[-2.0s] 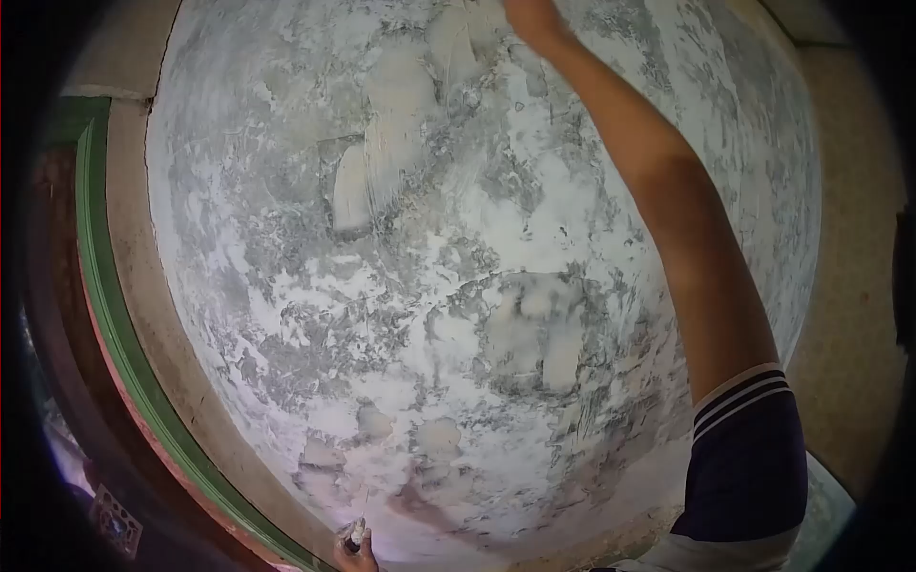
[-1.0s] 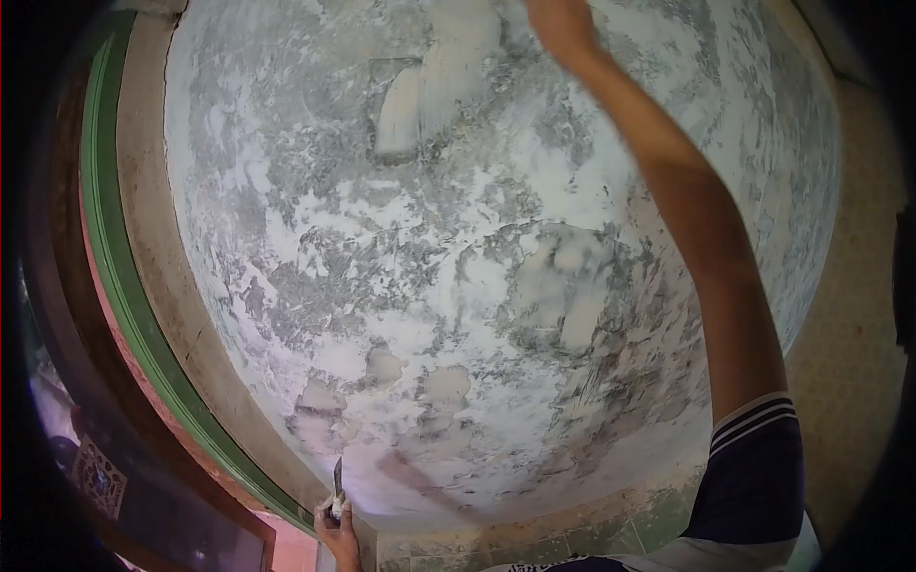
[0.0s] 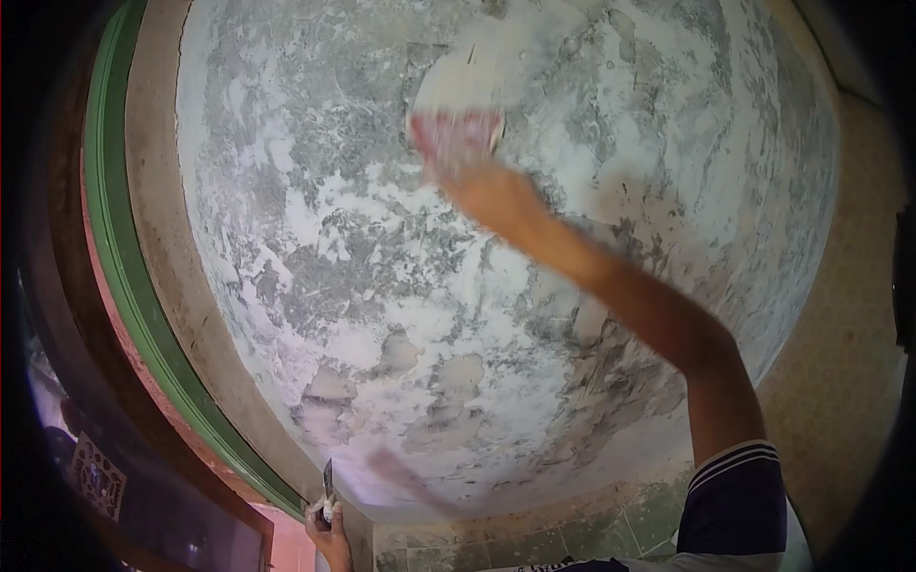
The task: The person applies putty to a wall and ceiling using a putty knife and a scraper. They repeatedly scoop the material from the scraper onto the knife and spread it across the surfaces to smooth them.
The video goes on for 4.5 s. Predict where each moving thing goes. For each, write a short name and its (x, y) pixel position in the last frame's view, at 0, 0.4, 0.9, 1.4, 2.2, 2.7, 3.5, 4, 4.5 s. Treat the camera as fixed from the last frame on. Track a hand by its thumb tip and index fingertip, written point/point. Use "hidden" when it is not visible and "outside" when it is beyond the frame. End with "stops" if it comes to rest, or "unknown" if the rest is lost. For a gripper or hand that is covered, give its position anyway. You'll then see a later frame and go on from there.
red plastic scraper: (457, 140) (521, 354) (540, 405) (528, 400) (523, 403) (525, 404) (512, 420) (505, 442) (525, 410)
narrow metal putty knife: (328, 492) (387, 471) (477, 476) (479, 471) (478, 467) (480, 465) (476, 456) (469, 453) (478, 467)
left hand: (339, 509)/(325, 502) (382, 495)/(388, 494) (456, 499)/(462, 508) (462, 495)/(466, 500) (462, 493)/(467, 498) (464, 491)/(470, 494) (461, 484)/(466, 492) (455, 478)/(463, 485) (462, 491)/(469, 498)
right hand: (474, 177)/(438, 155) (544, 357)/(538, 340) (574, 403)/(563, 390) (563, 400)/(553, 388) (554, 405)/(549, 394) (555, 406)/(549, 394) (536, 417)/(528, 407) (519, 439)/(513, 430) (556, 409)/(547, 398)

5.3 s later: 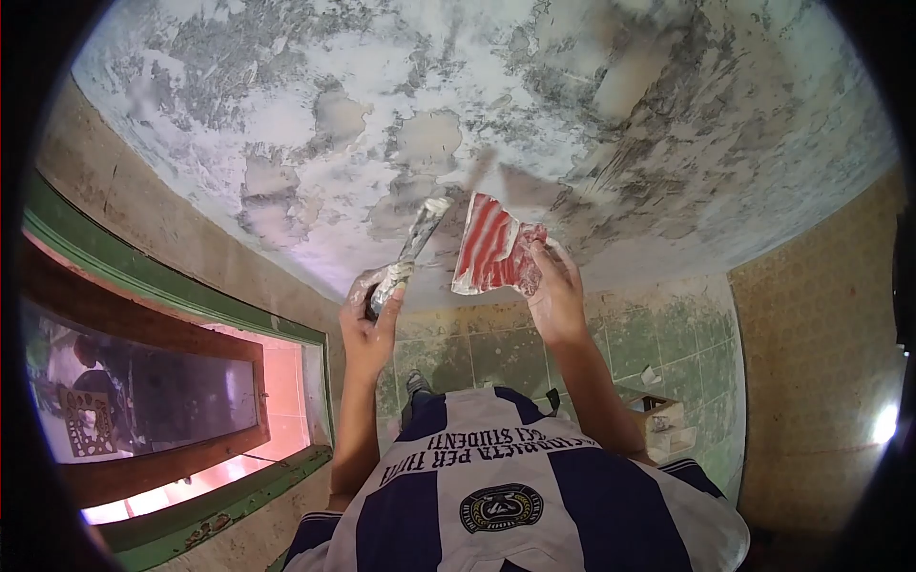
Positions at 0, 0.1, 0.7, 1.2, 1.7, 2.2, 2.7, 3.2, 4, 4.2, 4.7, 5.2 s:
red plastic scraper: (494, 250) (481, 262) (475, 275) (716, 48) hidden hidden hidden hidden outside hidden outside outside
narrow metal putty knife: (409, 253) (407, 267) (390, 266) (359, 291) (360, 264) (343, 281) (355, 265) (366, 278) (335, 289) (320, 294) (297, 285) (277, 280)
left hand: (397, 287)/(395, 276) (396, 285)/(389, 268) (364, 282)/(365, 265) (354, 311)/(346, 299) (348, 291)/(337, 276) (341, 308)/(331, 299) (346, 287)/(335, 279) (366, 297)/(358, 284) (332, 311)/(324, 301) (323, 312)/(310, 301) (297, 303)/(286, 293) (278, 295)/(268, 284)
right hand: (542, 245)/(534, 230) (530, 258)/(520, 246) (517, 269)/(504, 257) (786, 108)/(754, 80) unknown

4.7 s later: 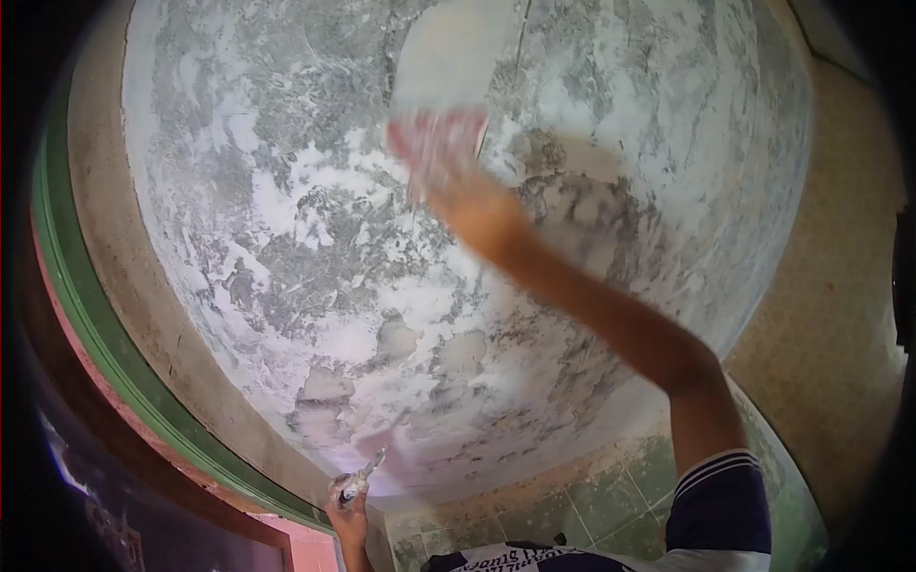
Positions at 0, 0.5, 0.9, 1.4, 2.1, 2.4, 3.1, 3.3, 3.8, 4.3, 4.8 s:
red plastic scraper: (437, 143) (465, 191) (484, 226) (551, 372) (566, 379) (559, 394) (571, 379) (553, 414) (556, 410) (560, 419) (668, 207)
narrow metal putty knife: (364, 475) (342, 471) (358, 482) (467, 445) (505, 434) (508, 420) (521, 426) (508, 412) (503, 414) (482, 423) (456, 446)
left hand: (365, 489)/(354, 481) (344, 484)/(333, 474) (361, 494)/(351, 485) (447, 468)/(447, 458) (492, 456)/(495, 458) (496, 445)/(499, 451) (507, 451)/(509, 454) (500, 438)/(503, 443) (499, 442)/(493, 437) (457, 436)/(456, 424) (451, 459)/(447, 447)
right hand: (471, 170)/(430, 145) outside (521, 261)/(467, 246) (587, 373)/(574, 360) (594, 380)/(580, 372) (584, 395)/(572, 385) (596, 381)/(583, 377) (572, 411)/(561, 406) (589, 400)/(576, 397) (590, 411)/(576, 407) (709, 212)/(681, 214)

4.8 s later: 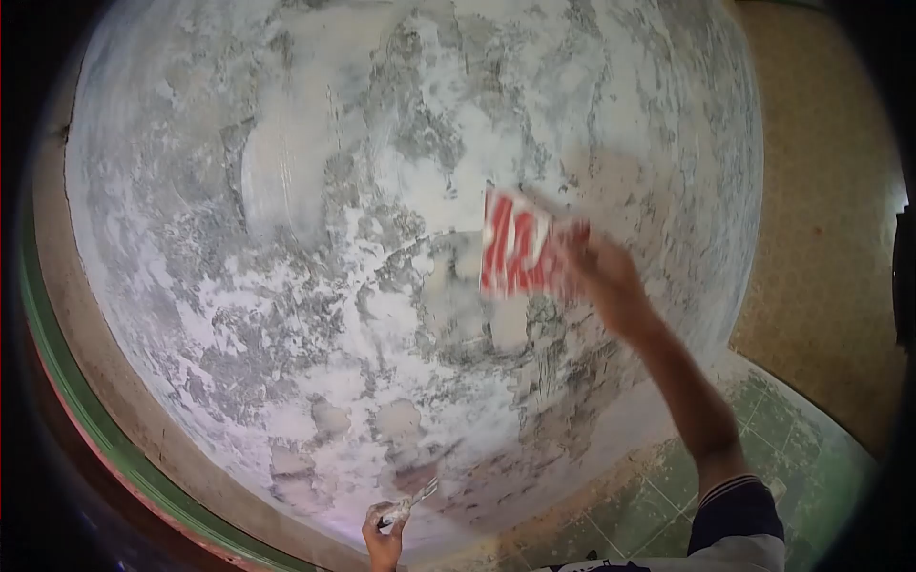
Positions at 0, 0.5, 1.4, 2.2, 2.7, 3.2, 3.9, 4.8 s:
red plastic scraper: (522, 249) (406, 98) (384, 83) (349, 83) (331, 77) (312, 273) outside (378, 185)
narrow metal putty knife: (406, 505) (402, 517) (398, 522) (378, 521) (366, 520) (346, 522) (352, 489) (349, 500)
left hand: (403, 517)/(397, 507) (402, 530)/(393, 521) (400, 533)/(390, 527) (379, 533)/(369, 526) (368, 532)/(358, 525) (349, 536)/(340, 528) (349, 507)/(338, 497) (346, 514)/(335, 505)
right hand: (571, 240)/(551, 247) (435, 128)/(408, 106) (393, 122)/(375, 102) (362, 130)/(341, 111) (359, 108)/(368, 101) (340, 311)/(319, 294) outside outside

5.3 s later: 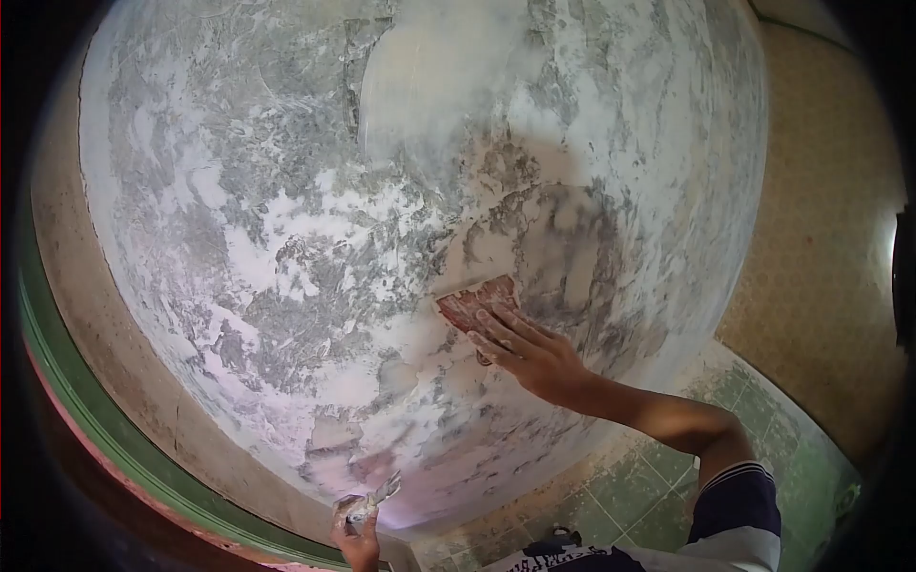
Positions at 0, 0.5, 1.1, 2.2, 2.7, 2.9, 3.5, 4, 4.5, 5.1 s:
red plastic scraper: (479, 309) outside (487, 68) hidden hidden hidden (469, 176) outside (477, 370) (569, 395)
narrow metal putty knife: (372, 500) (380, 506) (387, 499) hidden hidden hidden (416, 480) (391, 507) (392, 498) (512, 463)
right hand: (502, 352)/(474, 332) outside (510, 102)/(485, 85) unknown

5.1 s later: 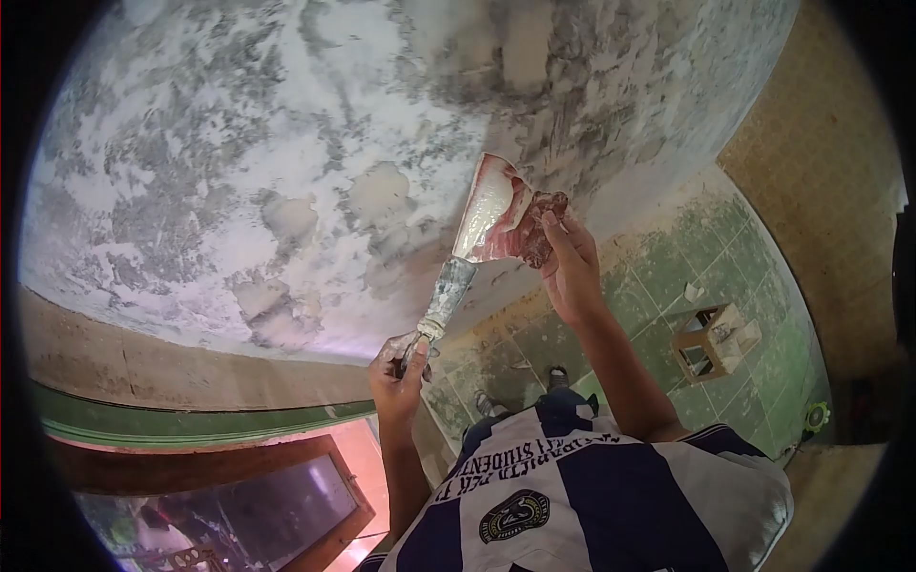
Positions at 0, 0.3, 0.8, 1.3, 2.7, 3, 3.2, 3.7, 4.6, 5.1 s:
red plastic scraper: (505, 217) (539, 221) (573, 256) (592, 261) hidden hidden hidden outside (577, 277) (513, 267)
narrow metal putty knife: (439, 309) (481, 295) (520, 252) (547, 261) hidden (412, 298) (409, 295) (442, 332) (515, 353) (457, 378)
left hand: (423, 342)/(424, 338) (466, 332)/(466, 331) (518, 290)/(514, 291) (533, 281)/(526, 263) (411, 333)/(397, 326) (404, 330)/(393, 323) (412, 316)/(398, 309) (442, 349)/(430, 339) (522, 377)/(516, 378) (469, 401)/(470, 403)
right hand: (553, 214)/(533, 207) (575, 219)/(559, 220) (593, 250)/(579, 243) (623, 261)/(605, 243) unknown

